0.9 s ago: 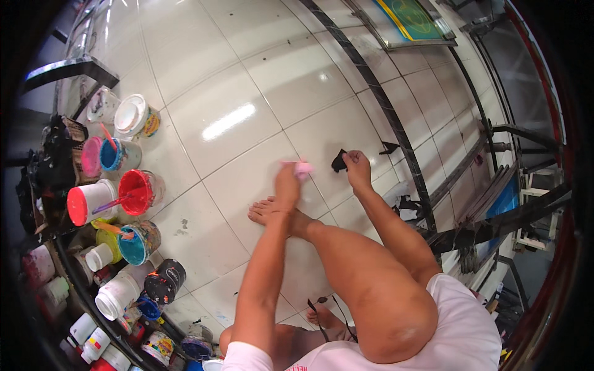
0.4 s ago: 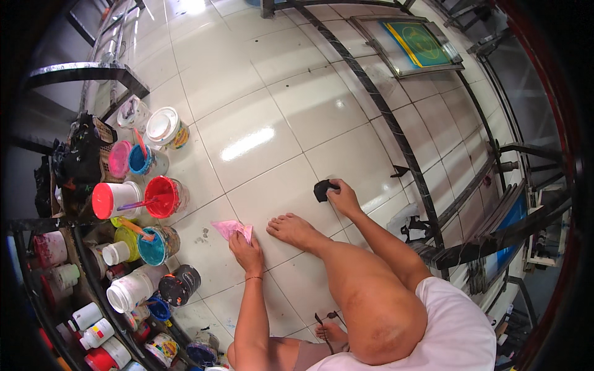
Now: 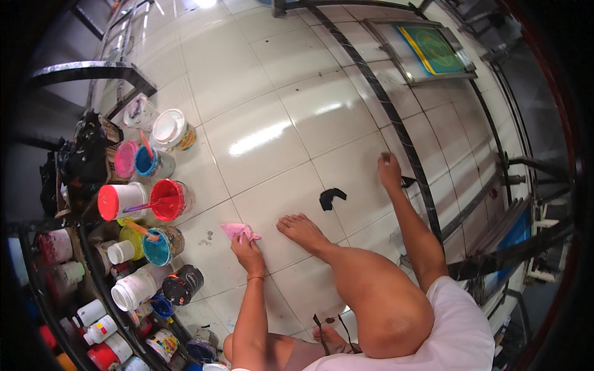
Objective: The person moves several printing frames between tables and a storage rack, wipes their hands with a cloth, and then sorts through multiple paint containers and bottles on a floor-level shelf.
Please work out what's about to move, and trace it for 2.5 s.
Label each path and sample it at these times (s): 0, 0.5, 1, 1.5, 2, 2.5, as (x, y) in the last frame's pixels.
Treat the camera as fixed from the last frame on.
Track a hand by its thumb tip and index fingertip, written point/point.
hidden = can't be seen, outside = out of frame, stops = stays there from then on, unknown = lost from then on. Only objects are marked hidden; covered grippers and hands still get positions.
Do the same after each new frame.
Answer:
pink cloth: (239, 232) (244, 244) (242, 251) (241, 258) (243, 253) (220, 281)
left hand: (251, 241)/(245, 234) (252, 251)/(250, 245) (253, 255)/(250, 252) (255, 255)/(253, 255) (250, 253)/(243, 253) (203, 287)/(204, 284)
right hand: (376, 158)/(379, 154) (321, 188)/(324, 178) (210, 146)/(219, 131) (193, 139)/(212, 130) (184, 154)/(191, 152) (98, 294)/(90, 286)

